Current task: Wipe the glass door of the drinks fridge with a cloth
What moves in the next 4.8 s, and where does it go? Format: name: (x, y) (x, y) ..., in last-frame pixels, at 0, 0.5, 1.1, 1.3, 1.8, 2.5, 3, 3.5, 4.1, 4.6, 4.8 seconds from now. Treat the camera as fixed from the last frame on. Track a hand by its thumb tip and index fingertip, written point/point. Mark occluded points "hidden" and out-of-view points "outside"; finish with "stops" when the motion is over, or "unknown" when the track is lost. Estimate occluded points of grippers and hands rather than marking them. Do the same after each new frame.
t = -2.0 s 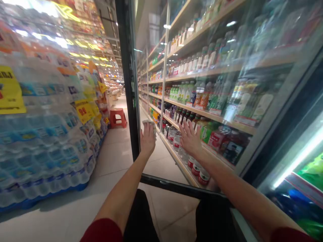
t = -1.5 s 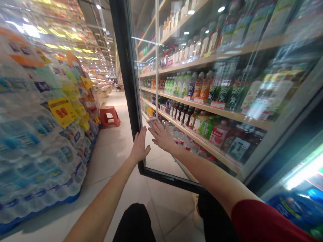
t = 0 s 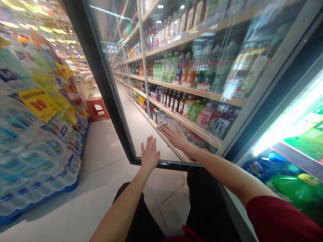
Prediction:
grey cleaning cloth: (164, 128) (182, 126) (204, 138) (214, 141) (233, 133) (199, 121) (189, 117) (179, 112) (151, 123) (144, 113) (135, 100)
left hand: (157, 152)/(155, 140) (173, 152)/(172, 139) (194, 155)/(197, 143) (200, 159)/(203, 146) (211, 151)/(217, 140) (190, 136)/(194, 122) (171, 134)/(172, 121) (159, 132)/(155, 119) (144, 134)/(139, 121) (136, 128)/(129, 115) (132, 127)/(125, 114)
right hand: (168, 138)/(160, 132) (183, 136)/(177, 129) (201, 145)/(199, 138) (209, 146)/(209, 139) (223, 140)/(234, 131) (197, 128)/(195, 118) (187, 126)/(183, 117) (176, 122)/(171, 113) (154, 132)/(146, 126) (146, 123)/(138, 116) (138, 112)/(129, 103)

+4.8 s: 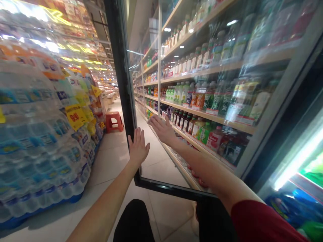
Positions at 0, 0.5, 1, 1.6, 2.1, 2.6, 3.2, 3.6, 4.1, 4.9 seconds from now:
grey cleaning cloth: (153, 120) (138, 116) (145, 105) (180, 106) (209, 100) (245, 102) (248, 103) (237, 89) (223, 81) (198, 75)
left hand: (148, 143)/(143, 131) (137, 143)/(132, 131) (142, 133)/(136, 119) (165, 123)/(163, 108) (187, 124)/(187, 108) (204, 124)/(207, 109) (219, 122)/(225, 106) (201, 104)/(200, 99) (189, 103)/(188, 82) (161, 100)/(153, 81)
right hand: (155, 130)/(148, 123) (141, 126)/(134, 121) (145, 117)/(138, 109) (182, 116)/(175, 106) (204, 114)/(199, 103) (233, 114)/(233, 101) (241, 113)/(243, 98) (230, 101)/(231, 85) (217, 94)/(217, 78) (192, 90)/(189, 73)

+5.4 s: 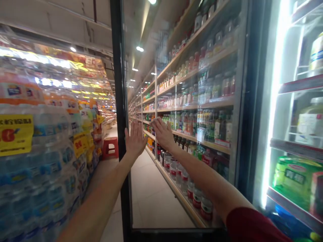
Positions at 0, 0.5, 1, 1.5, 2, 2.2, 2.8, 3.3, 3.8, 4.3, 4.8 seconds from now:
grey cleaning cloth: (156, 123) (137, 123) (168, 110) (196, 108) (216, 117) (200, 125) (218, 128) (195, 131) (171, 142) (158, 150) (149, 161)
left hand: (147, 135)/(141, 122) (137, 135)/(130, 123) (146, 130)/(141, 118) (166, 126)/(163, 114) (178, 133)/(177, 121) (183, 137)/(182, 125) (187, 143)/(187, 130) (175, 148)/(172, 135) (161, 151)/(157, 139) (149, 161)/(145, 149) (142, 172)/(138, 161)
right hand: (158, 131)/(152, 123) (138, 131)/(131, 124) (167, 120)/(162, 111) (192, 118)/(190, 107) (209, 124)/(212, 114) (199, 133)/(197, 123) (211, 136)/(212, 126) (193, 141)/(190, 131) (173, 150)/(167, 142) (161, 159)/(154, 152) (152, 168)/(145, 164)

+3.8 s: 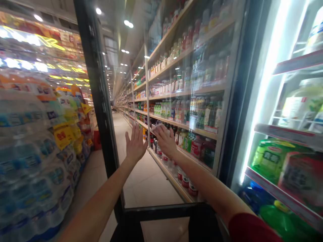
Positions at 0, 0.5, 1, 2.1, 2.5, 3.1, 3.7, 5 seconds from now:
grey cleaning cloth: (158, 130) (144, 138) (136, 150) (163, 144) (180, 143) (195, 147) (220, 137) (183, 121)
left hand: (147, 139)/(142, 127) (135, 150)/(130, 138) (128, 161)/(125, 151) (155, 160)/(154, 148) (165, 160)/(164, 148) (181, 157)/(183, 146) (191, 154)/(192, 142) (189, 133)/(191, 123)
right hand: (159, 138)/(154, 131) (147, 147)/(140, 141) (139, 157)/(131, 153) (164, 154)/(159, 147) (178, 152)/(174, 144) (190, 153)/(188, 144) (211, 142)/(219, 133) (207, 138)/(210, 129)

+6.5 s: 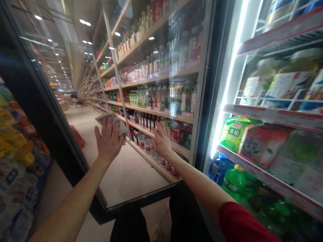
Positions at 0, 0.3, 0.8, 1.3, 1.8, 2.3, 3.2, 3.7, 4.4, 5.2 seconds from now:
grey cleaning cloth: (112, 126) (97, 124) (123, 125) (133, 128) (120, 128) (109, 129) (124, 126) (108, 126) (124, 129) (147, 111)
left hand: (121, 134)/(115, 121) (116, 132)/(100, 119) (134, 134)/(128, 121) (142, 137)/(137, 125) (130, 137)/(124, 125) (119, 139)/(111, 126) (133, 135)/(128, 123) (122, 135)/(115, 122) (131, 137)/(128, 126) (118, 143)/(109, 130)
right hand: (155, 139)/(152, 128) (155, 144)/(151, 133) (157, 145)/(155, 133) (160, 144)/(158, 131) (159, 145)/(156, 133) (150, 138)/(145, 128) (151, 145)/(147, 136) (154, 144)/(150, 134) (151, 145)/(147, 134) (145, 126)/(141, 115)

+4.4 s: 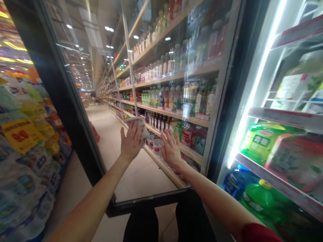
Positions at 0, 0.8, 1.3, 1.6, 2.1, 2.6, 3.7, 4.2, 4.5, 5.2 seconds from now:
grey cleaning cloth: (136, 128) (160, 110) (172, 112) (178, 110) (202, 112) (213, 110) (183, 104) (184, 99) (153, 114) (120, 120)
left hand: (142, 136)/(140, 125) (130, 141)/(122, 128) (131, 141)/(122, 128) (139, 137)/(134, 124) (150, 136)/(146, 123) (156, 133)/(154, 120) (147, 126)/(142, 113) (138, 125)/(132, 111) (132, 127)/(125, 114) (107, 138)/(96, 124)
right hand: (162, 146)/(158, 134) (157, 125)/(153, 114) (166, 127)/(164, 115) (173, 124)/(171, 112) (190, 124)/(191, 111) (201, 121)/(205, 110) (179, 117)/(176, 105) (175, 114)/(175, 100) (155, 124)/(148, 114) (125, 131)/(116, 122)

